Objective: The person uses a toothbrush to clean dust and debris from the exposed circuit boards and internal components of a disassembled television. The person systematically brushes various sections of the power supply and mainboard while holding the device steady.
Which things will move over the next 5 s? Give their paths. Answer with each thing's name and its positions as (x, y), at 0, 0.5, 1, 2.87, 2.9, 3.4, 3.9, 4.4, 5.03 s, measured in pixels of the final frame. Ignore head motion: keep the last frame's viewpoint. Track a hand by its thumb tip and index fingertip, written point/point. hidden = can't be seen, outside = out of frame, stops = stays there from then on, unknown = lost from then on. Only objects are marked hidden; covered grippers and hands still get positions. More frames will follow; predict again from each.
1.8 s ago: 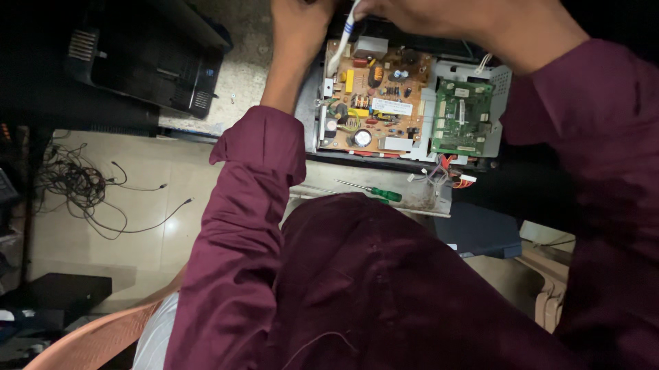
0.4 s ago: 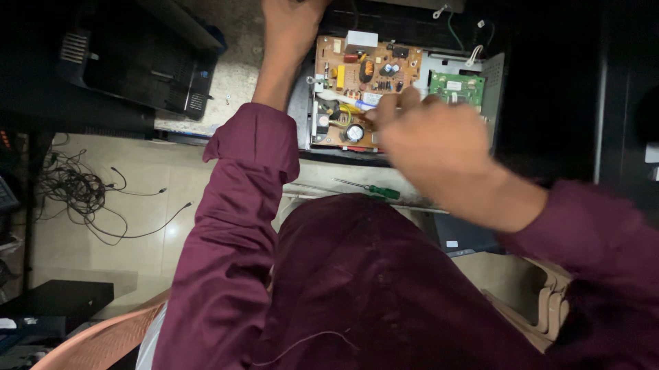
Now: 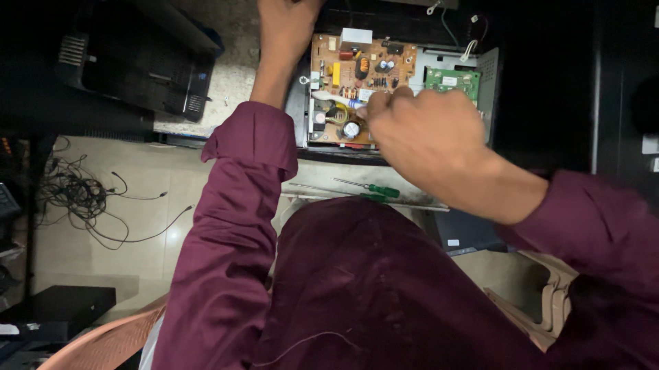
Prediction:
white and blue toothbrush: (355, 104) (371, 142) (439, 115) (446, 144) (438, 150) (422, 156) (424, 136) (449, 115) (474, 66)
right hand: (384, 120)/(403, 110) (391, 145)/(419, 128) (451, 133)/(464, 144) (459, 190)/(459, 151) (454, 195)/(454, 156) (429, 194)/(432, 156) (424, 168)/(431, 133) (474, 141)/(474, 134) (512, 73)/(509, 68)

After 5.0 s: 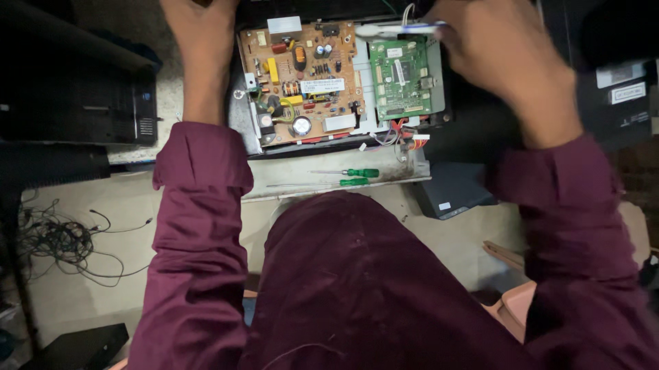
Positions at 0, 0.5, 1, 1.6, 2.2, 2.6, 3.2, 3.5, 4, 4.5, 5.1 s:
white and blue toothbrush: (410, 30) (458, 46) (464, 164) (426, 181) (423, 180) (428, 179) (444, 180) (439, 184) (439, 180) (470, 182) (484, 192)
left hand: outside outside (352, 178)/(347, 165) (370, 171)/(371, 161) (377, 169)/(373, 163) (381, 168)/(377, 162) (387, 166)/(383, 158) (385, 166)/(381, 159) (381, 170)/(379, 161) (391, 178)/(373, 155) (389, 191)/(390, 188)
right hand: (449, 29)/(446, 24) (486, 60)/(486, 50) (473, 171)/(475, 157) (437, 189)/(438, 178) (437, 186)/(431, 174) (448, 190)/(446, 177) (457, 192)/(462, 178) (455, 190)/(454, 174) (455, 188)/(452, 176) (483, 191)/(480, 181) (493, 198)/(491, 192)

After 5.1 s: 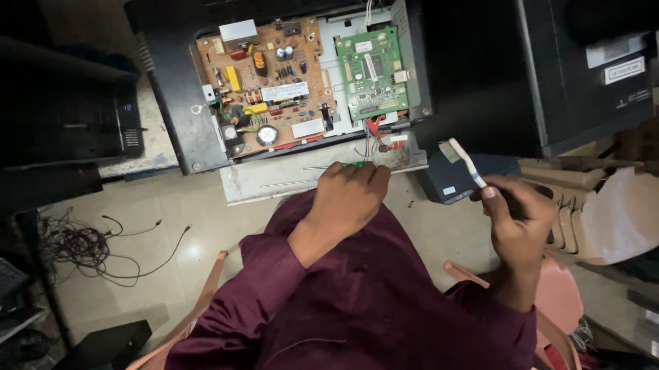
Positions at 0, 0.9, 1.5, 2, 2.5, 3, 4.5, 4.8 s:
white and blue toothbrush: (478, 179) (467, 185) (424, 200) (426, 197) (416, 186) (422, 199) (427, 184) (436, 173)
left hand: (375, 185)/(375, 182) (374, 179)/(369, 178) (358, 181)/(356, 169) (374, 184)/(374, 187) (370, 186)/(375, 185) (370, 182)/(373, 186) (380, 162)/(378, 151) (381, 161)/(378, 157)
right hand: (487, 185)/(485, 178) (476, 192)/(474, 185) (434, 209)/(429, 203) (433, 197)/(432, 195) (431, 189)/(429, 185) (436, 196)/(436, 196) (434, 193)/(435, 167) (443, 184)/(443, 158)

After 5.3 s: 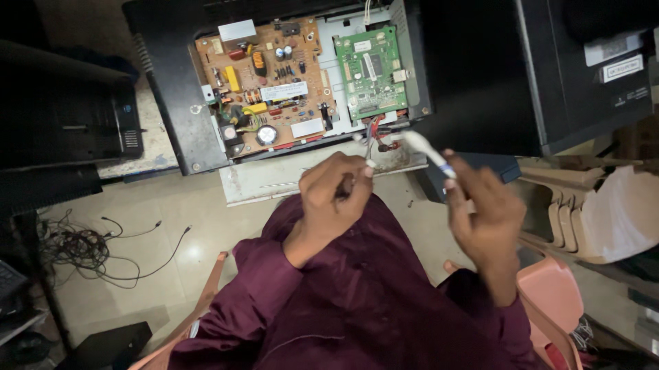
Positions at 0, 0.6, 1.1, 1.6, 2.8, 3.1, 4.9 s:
white and blue toothbrush: (446, 169) (433, 148) (416, 159) (439, 168) (417, 150) (425, 148) outside
left hand: (367, 165)/(363, 167) (380, 165)/(379, 139) (380, 166)/(385, 153) (375, 166)/(378, 158) (373, 140)/(374, 132) (370, 142)/(371, 134) (223, 15)/outside
right hand: (452, 179)/(450, 155) (397, 149)/(400, 146) (405, 167)/(401, 161) (433, 172)/(453, 171) (417, 149)/(424, 151) (420, 146)/(433, 150) outside

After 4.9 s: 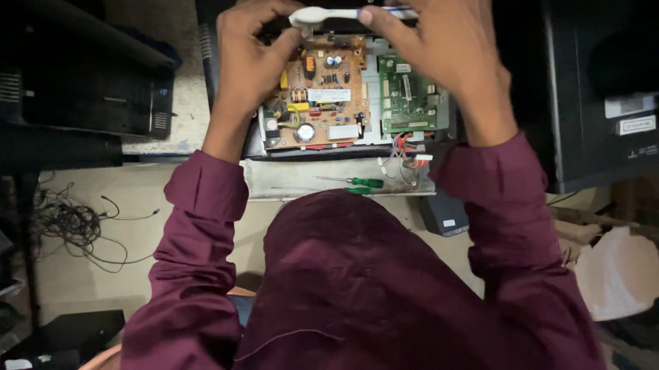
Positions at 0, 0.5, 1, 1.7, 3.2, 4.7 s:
white and blue toothbrush: (362, 13) outside (501, 69) (481, 79) (488, 63) (499, 77)
left hand: (303, 28)/(298, 12) outside (410, 37)/(420, 23) (413, 41)/(423, 29) (424, 10)/outside outside
right hand: (375, 18)/(386, 1) outside (503, 74)/(498, 94) (484, 89)/(476, 101) (492, 72)/(492, 85) (501, 83)/(501, 92)

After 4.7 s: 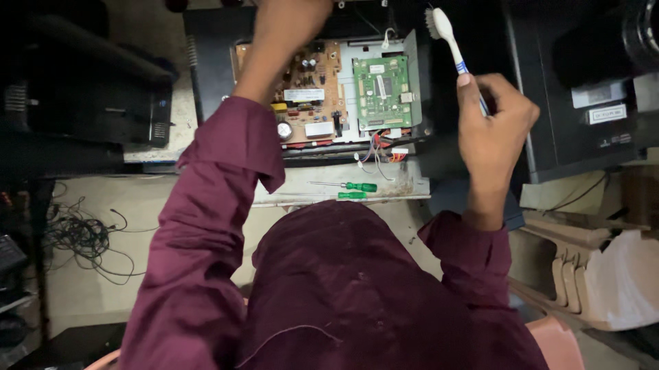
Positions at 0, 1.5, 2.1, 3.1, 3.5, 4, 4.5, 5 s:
white and blue toothbrush: (461, 68) (377, 60) (256, 69) (261, 63) (262, 64) (284, 63) (310, 123) (344, 153)
ground wire with ring terminal: (220, 100) (220, 100) (220, 100) (225, 98) (225, 98) (231, 98) (232, 104) (235, 104)
left hand: outside (343, 2)/(337, 0) (226, 109)/(223, 110) (230, 97)/(225, 99) (231, 97)/(232, 96) (233, 100)/(232, 99) (233, 105)/(232, 104) (237, 109)/(234, 108)
right hand: (463, 73)/(466, 83) (384, 62)/(395, 60) (269, 63)/(280, 58) (270, 53)/(284, 55) (269, 57)/(280, 49) (296, 66)/(312, 56) (320, 126)/(343, 123) (348, 158)/(370, 157)

